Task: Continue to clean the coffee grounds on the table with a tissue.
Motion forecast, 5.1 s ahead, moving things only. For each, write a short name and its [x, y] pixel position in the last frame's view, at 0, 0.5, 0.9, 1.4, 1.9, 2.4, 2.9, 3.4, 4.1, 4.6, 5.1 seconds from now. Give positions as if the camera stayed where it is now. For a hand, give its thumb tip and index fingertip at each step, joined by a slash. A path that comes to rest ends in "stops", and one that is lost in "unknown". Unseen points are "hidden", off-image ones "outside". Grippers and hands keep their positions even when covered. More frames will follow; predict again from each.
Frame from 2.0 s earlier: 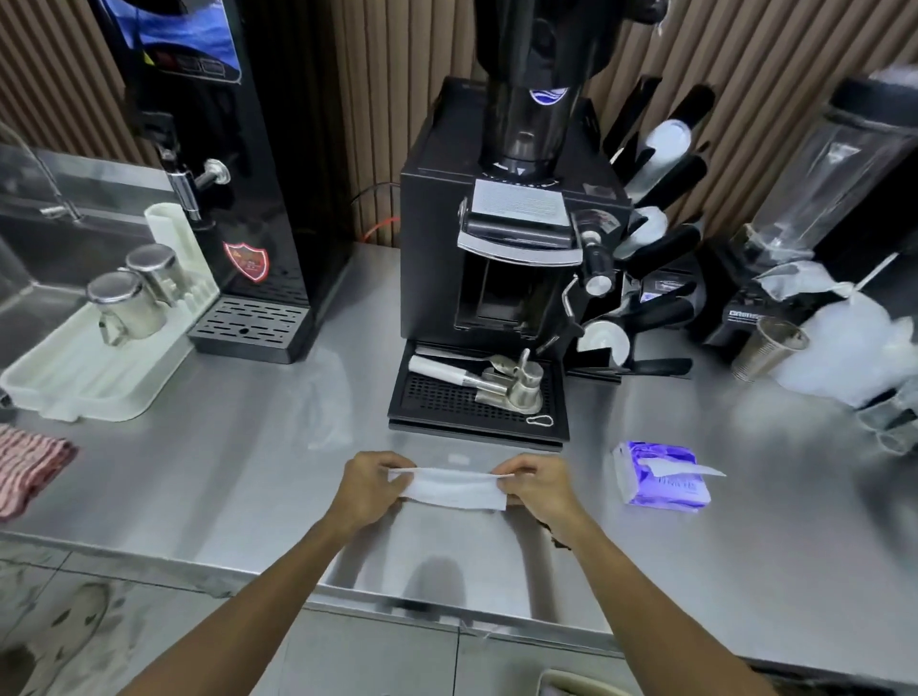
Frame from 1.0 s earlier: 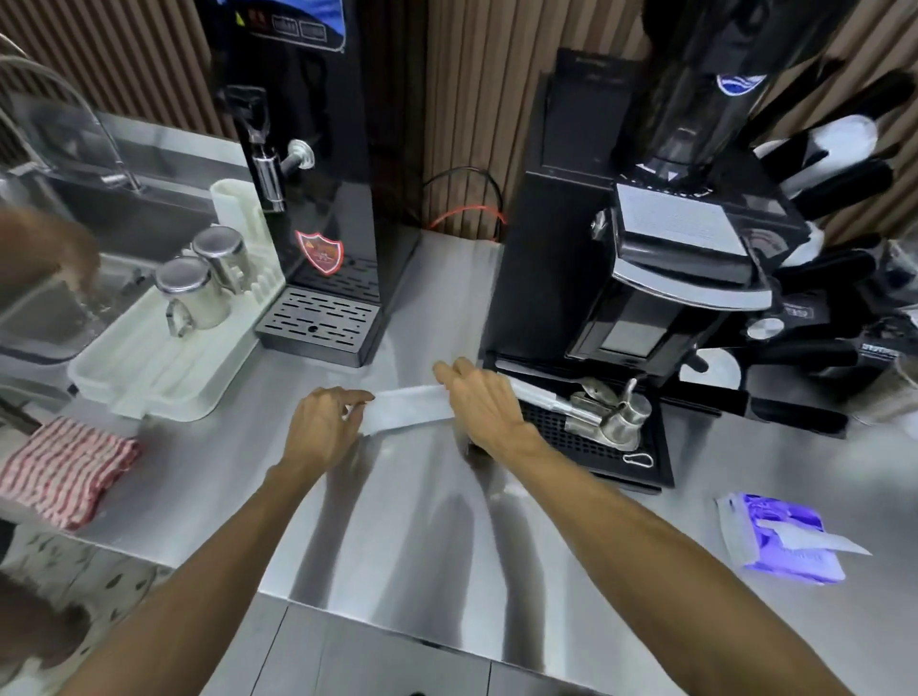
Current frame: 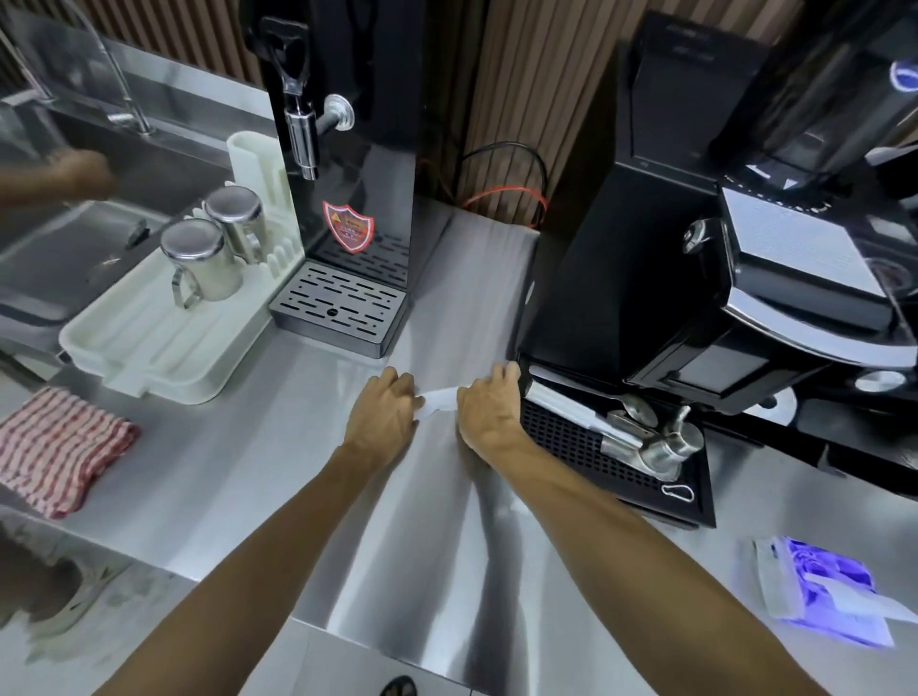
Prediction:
white tissue: [438, 399] [427, 481] [477, 511] [497, 507] [517, 501] [534, 523] [540, 537] [573, 562] [658, 607] [684, 592] [690, 610]
left hand: [403, 436]/[406, 420] [371, 510]/[383, 497] [413, 548]/[426, 529] [456, 519]/[452, 482] [496, 520]/[484, 494] [511, 520]/[503, 497] [512, 529]/[512, 492] [558, 536]/[558, 505] [670, 571]/[669, 548] [663, 559]/[704, 551] [667, 555]/[704, 576]
right hand: [475, 401]/[474, 403] [462, 500]/[461, 503] [519, 527]/[523, 529] [529, 550]/[534, 527] [525, 553]/[547, 516] [528, 585]/[559, 557] [528, 610]/[558, 570] [543, 625]/[573, 591] [621, 625]/[641, 627] [631, 619]/[657, 615] [650, 665]/[684, 648]

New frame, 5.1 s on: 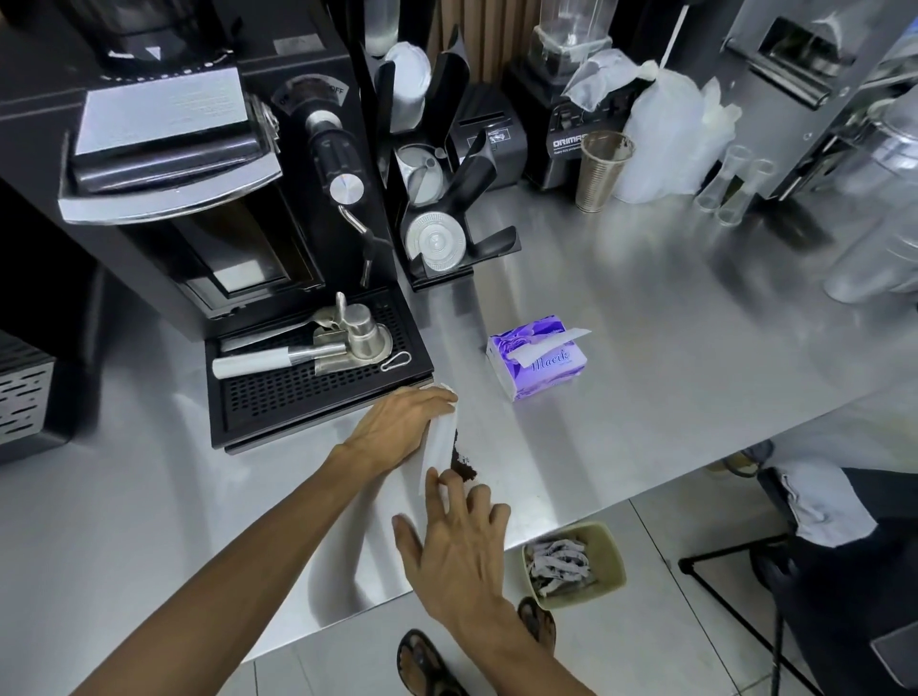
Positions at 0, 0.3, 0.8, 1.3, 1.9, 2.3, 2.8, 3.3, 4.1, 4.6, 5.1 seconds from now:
white tissue: [439, 446] [462, 456] [482, 460] [496, 455] [489, 442] [481, 441] [473, 445] [470, 448] [472, 448] [499, 455] [617, 533]
left hand: [414, 416]/[450, 410] [454, 426]/[454, 422] [454, 433]/[463, 422] [465, 448]/[475, 440] [463, 453]/[466, 455] [460, 446]/[461, 449] [471, 448]/[462, 431] [470, 455]/[466, 430] [470, 459]/[468, 430] [497, 466]/[488, 448] [610, 542]/[597, 526]
right hand: [404, 515]/[441, 478] [458, 521]/[471, 495] [512, 497]/[511, 492] [540, 470]/[528, 457] [494, 443]/[500, 438] [494, 446]/[483, 411] [476, 462]/[475, 425] [477, 461]/[470, 421] [474, 461]/[473, 417] [501, 467]/[503, 424] [617, 547]/[613, 504]

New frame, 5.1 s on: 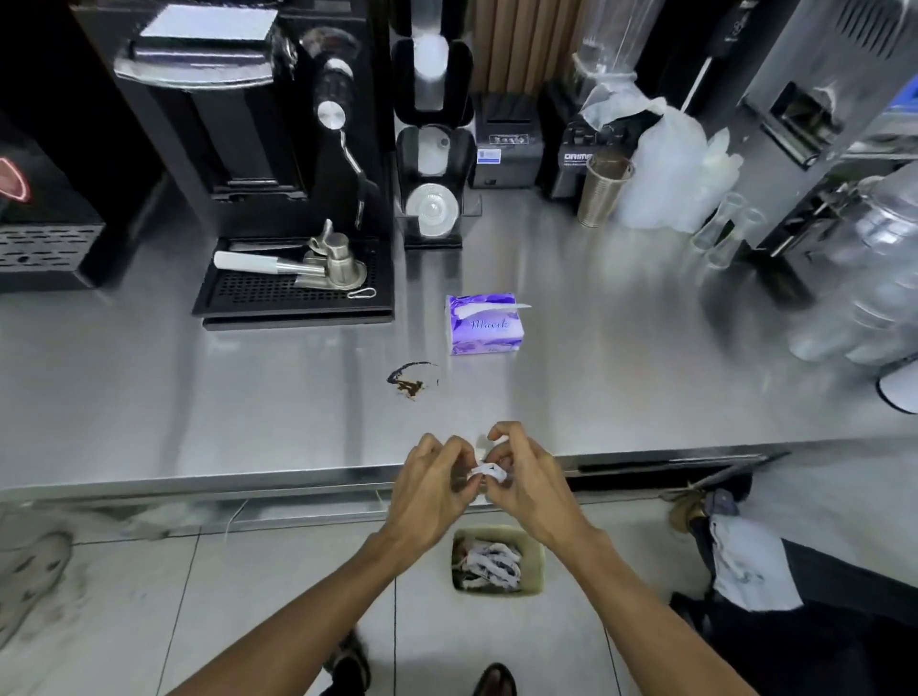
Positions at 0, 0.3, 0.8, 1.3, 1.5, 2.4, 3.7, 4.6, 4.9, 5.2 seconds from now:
white tissue: [488, 471] [519, 516] [500, 554] [497, 563] [504, 569] hidden hidden hidden hidden hidden
white tissue: [488, 309] [488, 309] [488, 309] [488, 309] [488, 309] [488, 309] [514, 304] [480, 285] [441, 333] [415, 348]
left hand: [481, 479]/[473, 459] [509, 524]/[509, 497] [493, 552]/[497, 552] [486, 563]/[487, 557] [495, 557]/[494, 559] [504, 412]/[498, 409] [509, 341]/[486, 286] [449, 283]/[453, 273] [384, 338]/[406, 324] [381, 364]/[379, 354]
right hand: [484, 482]/[488, 440] [509, 531]/[518, 491] [503, 559]/[502, 548] [510, 566]/[510, 568] [515, 565]/[516, 563] [529, 379]/[534, 368] [530, 296]/[522, 288] [526, 254]/[518, 246] [487, 305]/[473, 321] [456, 340]/[444, 331]

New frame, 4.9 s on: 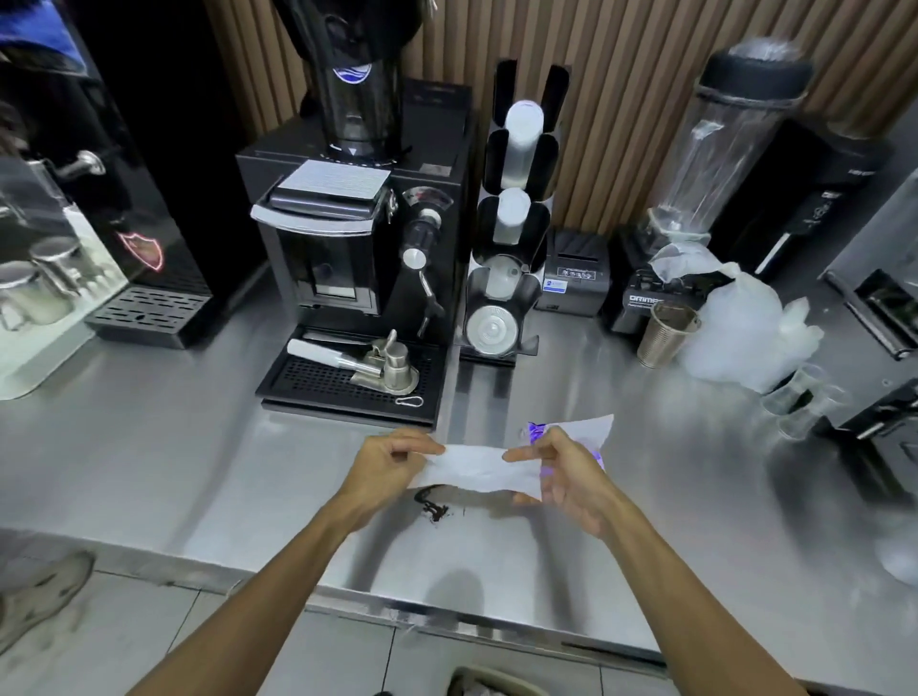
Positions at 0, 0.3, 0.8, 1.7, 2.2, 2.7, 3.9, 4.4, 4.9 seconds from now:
white tissue: [475, 468] [446, 475] [436, 433] [440, 457] [444, 505] [441, 528] [434, 531] stops
left hand: [418, 463]/[442, 453] [410, 487]/[410, 476] [400, 436]/[399, 437] [403, 458]/[425, 452] [402, 510]/[424, 505] [423, 534]/[428, 524] [393, 534]/[396, 548] [409, 529]/[408, 531] [419, 524]/[427, 517]
right hand: [526, 450]/[509, 463] [489, 475]/[478, 465] [465, 428]/[460, 432] [480, 465]/[456, 455] [484, 528]/[463, 504] [459, 556]/[455, 542] [460, 545]/[449, 536] [430, 545]/[437, 531] [439, 534]/[433, 532]

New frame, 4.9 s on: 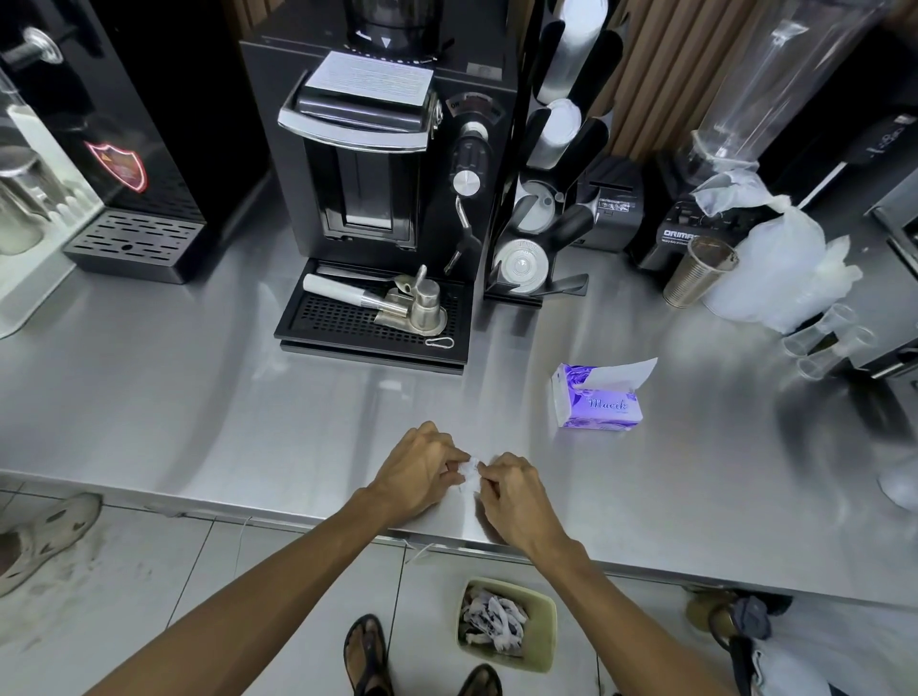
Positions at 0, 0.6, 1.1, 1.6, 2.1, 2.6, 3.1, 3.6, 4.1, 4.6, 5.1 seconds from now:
white tissue: [470, 471] [467, 466] [468, 472] [463, 464] [462, 466] [481, 481] [558, 595] [585, 651] [510, 635] [509, 641] [550, 691]
left hand: [463, 466]/[468, 459] [466, 471]/[473, 450] [461, 476]/[470, 460] [465, 474]/[470, 441] [464, 463]/[468, 449] [477, 479]/[485, 466] [544, 591]/[550, 573] [575, 647]/[578, 624] [502, 633]/[507, 625] [493, 631]/[500, 623] [552, 618]/[553, 607]
right hand: [482, 475]/[474, 473] [474, 470]/[475, 450] [476, 476]/[473, 457] [469, 473]/[472, 452] [469, 472]/[469, 464] [488, 488]/[490, 478] [554, 591]/[554, 571] [583, 653]/[583, 625] [519, 637]/[517, 632] [525, 637]/[522, 638] [581, 631]/[575, 629]

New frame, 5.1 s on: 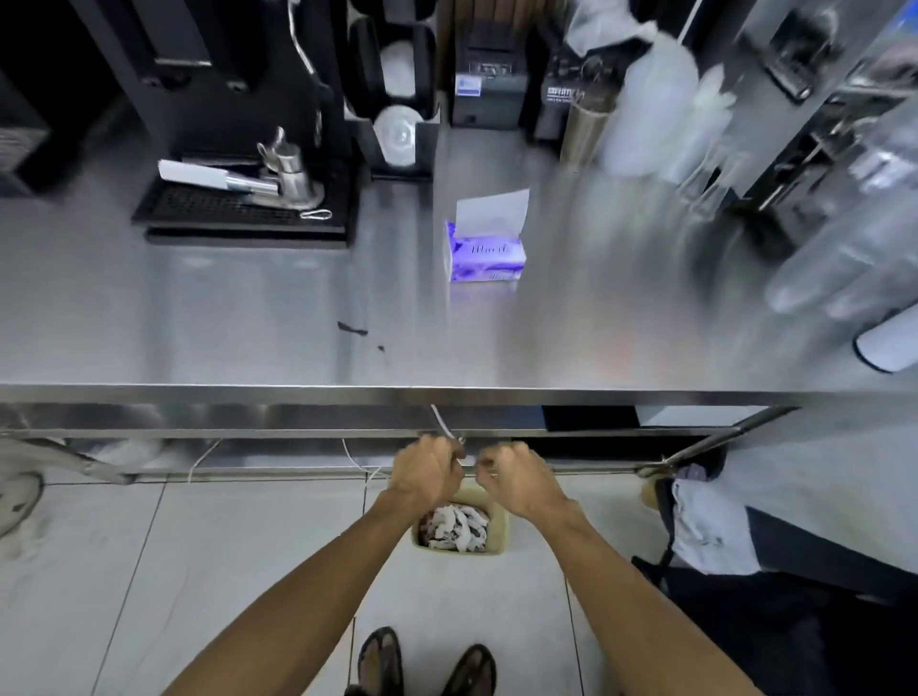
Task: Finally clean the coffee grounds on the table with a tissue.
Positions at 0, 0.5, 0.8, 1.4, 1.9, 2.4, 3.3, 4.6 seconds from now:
white tissue: [492, 214] [492, 214] [492, 214] [482, 200] [464, 87] [447, 206] [416, 297] [369, 373]
left hand: [456, 459]/[461, 454] [478, 349]/[485, 345] [464, 283]/[448, 255] [469, 268]/[450, 215] [488, 193]/[461, 166] [396, 222]/[416, 205] [387, 307]/[384, 295] [338, 386]/[348, 374]
right hand: [484, 465]/[482, 468] [500, 348]/[501, 353] [517, 253]/[512, 241] [493, 190]/[496, 179] [493, 79]/[502, 85] [505, 195]/[490, 189] [445, 301]/[443, 280] [396, 369]/[388, 365]

